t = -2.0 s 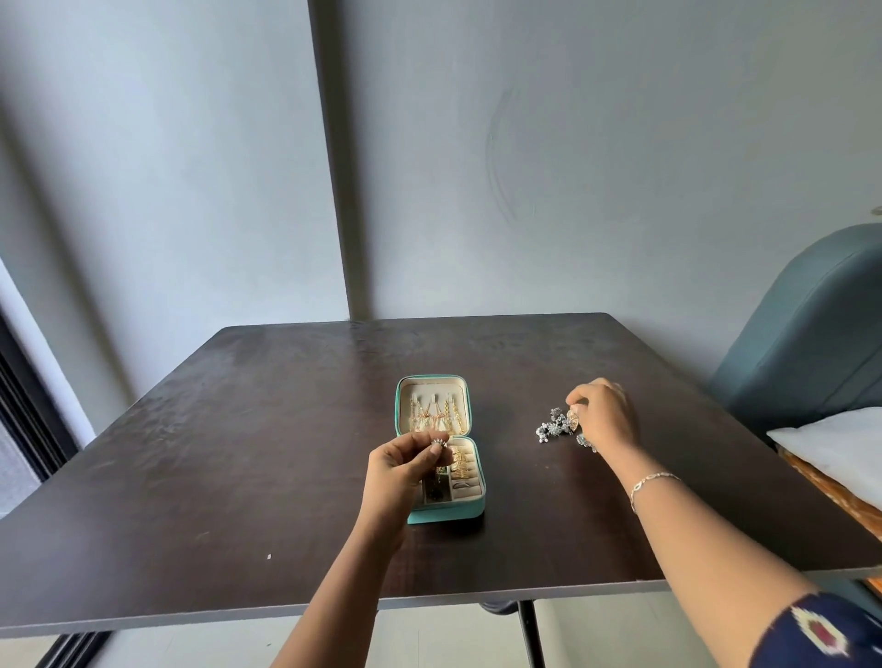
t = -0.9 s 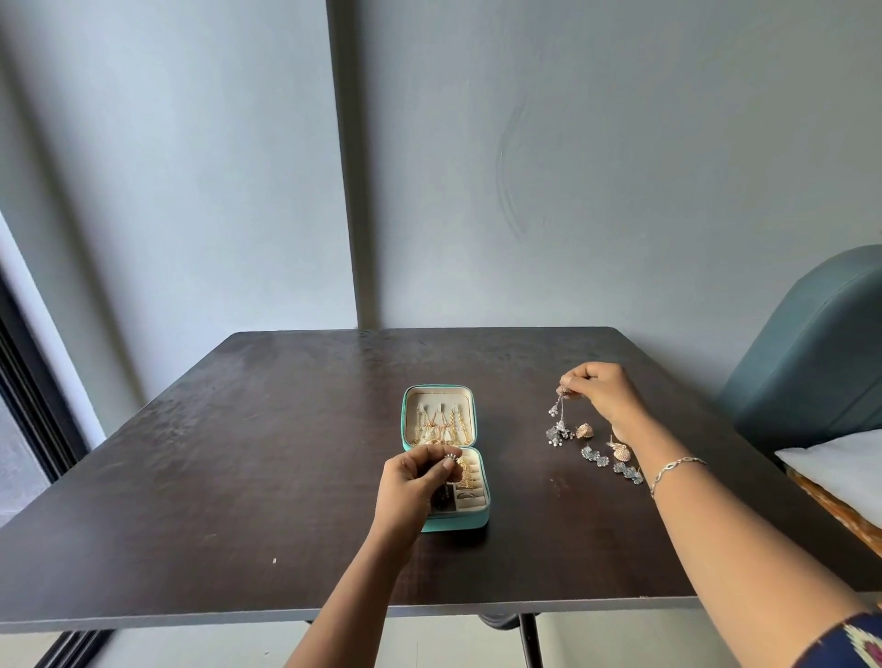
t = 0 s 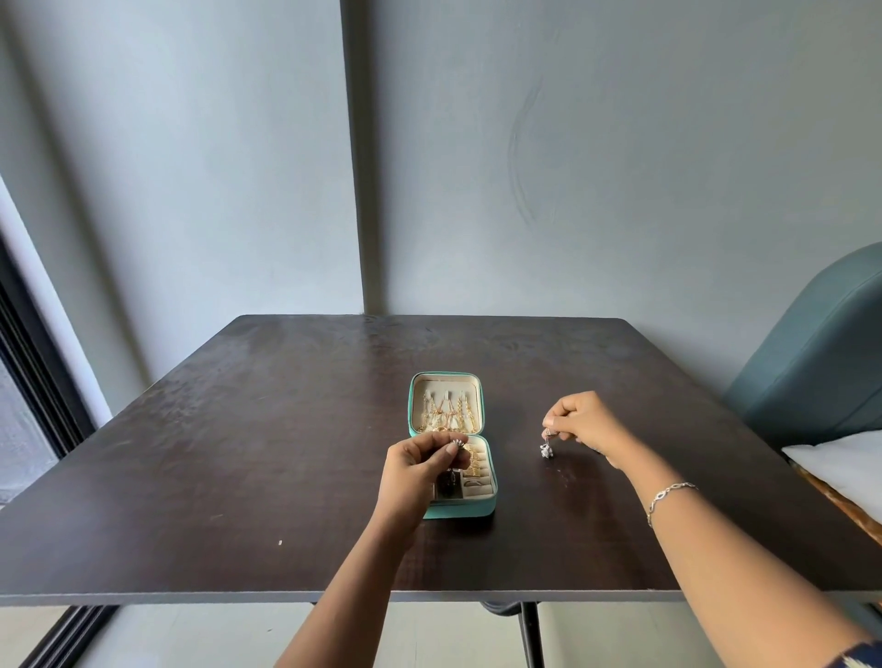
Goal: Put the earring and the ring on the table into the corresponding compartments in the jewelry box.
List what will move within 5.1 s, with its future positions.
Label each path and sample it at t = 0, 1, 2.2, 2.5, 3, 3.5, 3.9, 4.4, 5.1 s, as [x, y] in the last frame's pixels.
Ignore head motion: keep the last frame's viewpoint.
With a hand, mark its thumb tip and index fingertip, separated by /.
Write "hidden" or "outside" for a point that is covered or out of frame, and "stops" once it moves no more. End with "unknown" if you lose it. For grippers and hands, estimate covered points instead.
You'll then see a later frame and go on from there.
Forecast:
silver dangling earring: [456, 453] [457, 453] [454, 450] [449, 460] [460, 454] [461, 445] [456, 472] [465, 464] [464, 469]
silver dangling earring: hidden [565, 425] [549, 393] [508, 412] [499, 429] [482, 430] [482, 430] [482, 443] [486, 440]
left hand: [453, 447]/[467, 444] [453, 447]/[467, 442] [462, 449]/[466, 440] [468, 429]/[474, 422] [477, 419]/[483, 408] [479, 428]/[480, 425] [477, 429]/[478, 432] [480, 431]/[482, 435] [480, 423]/[483, 435]
right hand: [552, 425]/[554, 430] [582, 409]/[557, 414] [554, 362]/[556, 365] [517, 395]/[512, 394] [487, 410]/[478, 399] [480, 411]/[476, 408] [480, 418]/[474, 415] [485, 429]/[474, 425] [490, 438]/[482, 418]

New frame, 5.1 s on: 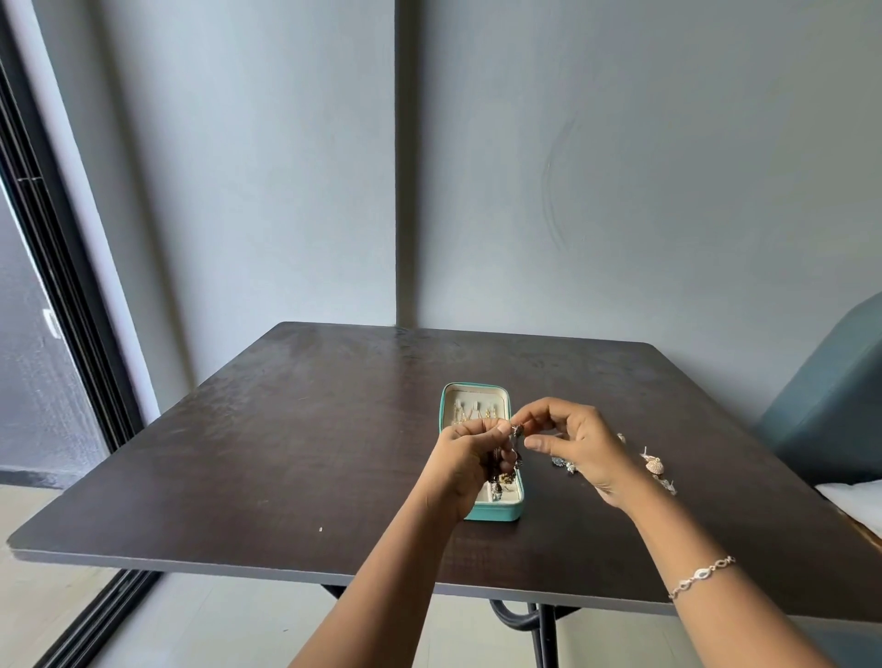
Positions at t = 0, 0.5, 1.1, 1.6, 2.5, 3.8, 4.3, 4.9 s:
silver dangling earring: [495, 471] [488, 457] [487, 441] [463, 455] [431, 450] [453, 446] [450, 448] [451, 458]
silver dangling earring: [517, 445] [527, 445] [517, 436] [489, 469] [456, 454] [458, 450] [454, 452] [455, 461]
left hand: [510, 429]/[514, 440] [504, 419]/[520, 412] [491, 412]/[497, 403] [466, 427]/[472, 419] [436, 424]/[443, 414] [453, 413]/[460, 410] [452, 422]/[459, 419] [454, 444]/[457, 439]
right hand: [520, 444]/[514, 425] [527, 424]/[524, 418] [522, 412]/[516, 405] [494, 446]/[484, 437] [455, 441]/[449, 430] [552, 440]/[541, 447] [531, 448]/[529, 456] [527, 451]/[527, 460]

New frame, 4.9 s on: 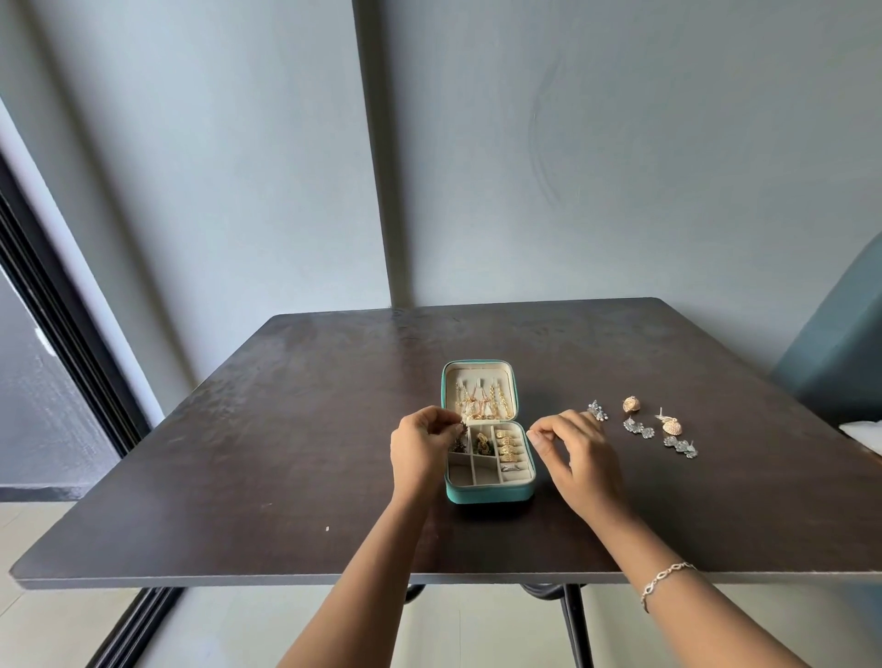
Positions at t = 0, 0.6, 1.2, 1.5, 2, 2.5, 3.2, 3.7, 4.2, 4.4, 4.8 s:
silver bell earring: [597, 410] [597, 410] [597, 410] [597, 410] [597, 410] [597, 410] [597, 410] [601, 417] [606, 440] [605, 440] [596, 433]
left hand: [458, 427]/[461, 421] [451, 423]/[453, 418] [464, 429]/[463, 427] [544, 448]/[547, 452] [559, 441]/[561, 443] [569, 418]/[574, 417] [562, 420]/[567, 419] [563, 423]/[567, 422] [583, 425]/[585, 405] [593, 420]/[594, 413] [586, 404]/[586, 405]
right hand: [534, 427]/[535, 436] [533, 429]/[534, 437] [531, 431]/[534, 440] [570, 428]/[568, 439] [630, 430]/[622, 433] [627, 423]/[606, 425] [630, 423]/[609, 414] [605, 418]/[603, 417] [607, 402]/[601, 415] [602, 404]/[595, 415] [604, 401]/[588, 408]

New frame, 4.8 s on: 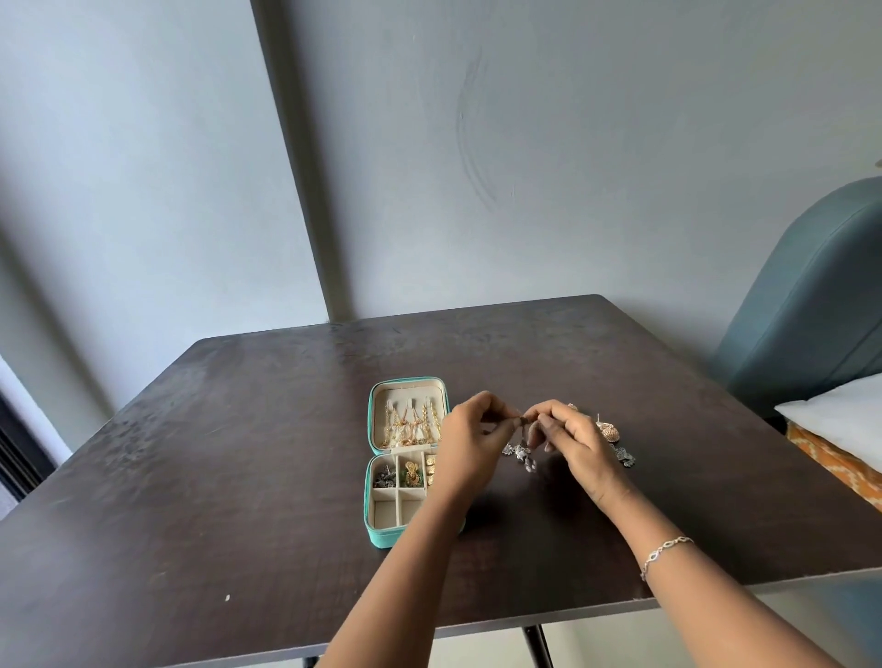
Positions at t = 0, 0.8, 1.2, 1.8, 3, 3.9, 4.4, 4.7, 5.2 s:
silver bell earring: [515, 452] [515, 452] [515, 452] hidden [496, 416] [374, 501] [376, 508] [379, 505] [384, 510]
silver bell earring: [526, 452] [446, 435] [420, 453] [405, 466] [388, 449] [360, 495] [367, 497] [373, 503] [381, 508]
left hand: [517, 420]/[516, 422] [448, 398]/[461, 395] [421, 424]/[430, 418] [404, 444]/[417, 437] [400, 413]/[407, 410] [364, 458]/[368, 446] [364, 478]/[371, 472] [369, 480]/[376, 475] [372, 485]/[374, 482]
right hand: [536, 415]/[520, 423] [525, 440]/[514, 437] [518, 449]/[502, 445] [519, 464]/[506, 466] [498, 377]/[485, 374] [386, 458]/[370, 461] [385, 481]/[370, 488] [387, 486]/[381, 487] [391, 483]/[389, 479]

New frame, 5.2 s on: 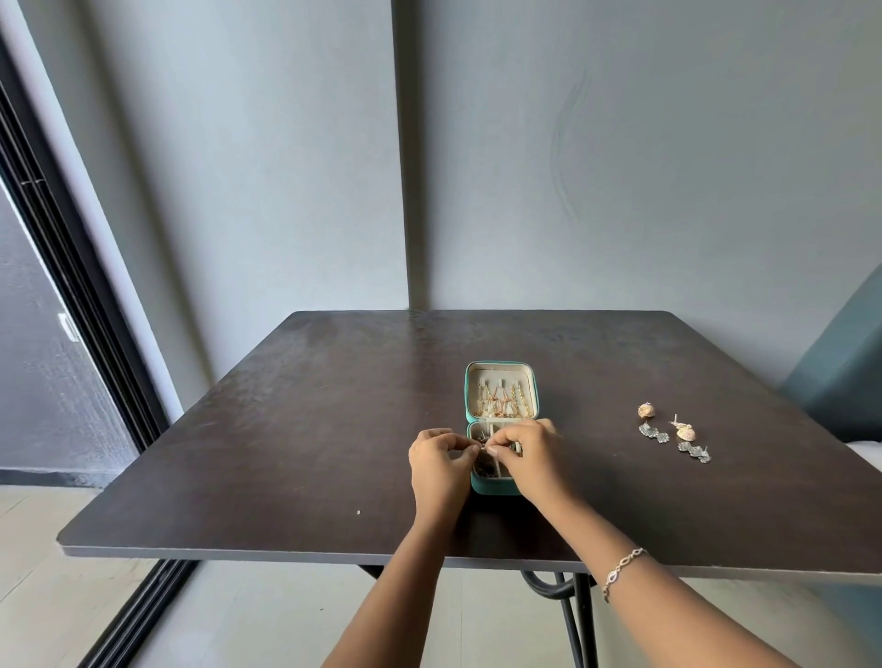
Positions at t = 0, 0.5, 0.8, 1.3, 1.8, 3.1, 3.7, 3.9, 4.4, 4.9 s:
flat silver patterned earring: [653, 432] [653, 432] [653, 432] [653, 432] [659, 435] [594, 448] [573, 468] [572, 462] [490, 432] [466, 455]
flat silver patterned earring: [695, 452] [695, 452] [695, 452] [695, 452] [694, 454] [666, 440] [636, 427] [637, 427] [589, 442] [537, 453]
left hand: [473, 444]/[474, 442] [503, 440]/[503, 437] [586, 454]/[587, 455] [631, 453]/[633, 453] [646, 415]/[632, 420] [587, 438]/[596, 438] [577, 447]/[589, 441] [571, 438]/[571, 439] [487, 423]/[493, 417] [461, 447]/[466, 442]
right hand: [490, 445]/[487, 441] [579, 457]/[573, 462] [684, 441]/[676, 442] [703, 458]/[696, 441] [695, 455]/[688, 446] [665, 437]/[662, 424] [642, 440]/[630, 418] [639, 430]/[630, 418] [587, 431]/[584, 426] [533, 446]/[529, 442]

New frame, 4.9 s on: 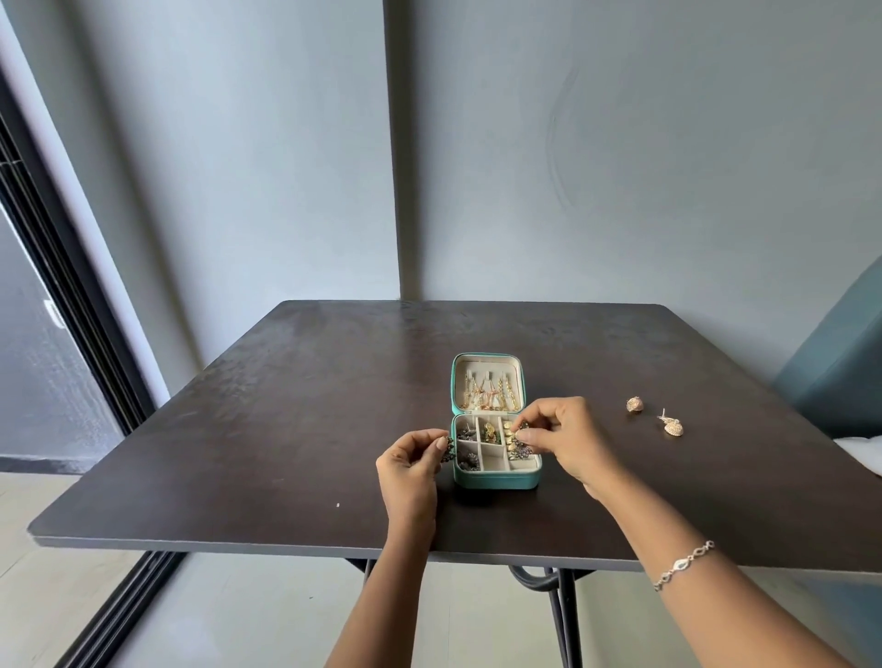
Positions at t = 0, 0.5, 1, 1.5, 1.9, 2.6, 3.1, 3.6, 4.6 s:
flat silver patterned earring: [448, 449] [448, 452] [446, 452] [447, 446] [447, 446] [452, 443] [500, 428] [495, 455] [494, 456]
flat silver patterned earring: [520, 448] [499, 451] [502, 459] [493, 459] stops
right hand: [517, 440]/[512, 436] [499, 440]/[492, 433] [496, 444]/[489, 442] [487, 445]/[481, 444] [493, 431]/[488, 434] [445, 435]/[443, 423] [495, 413]/[493, 412] [488, 442]/[486, 441] [506, 432]/[504, 431]

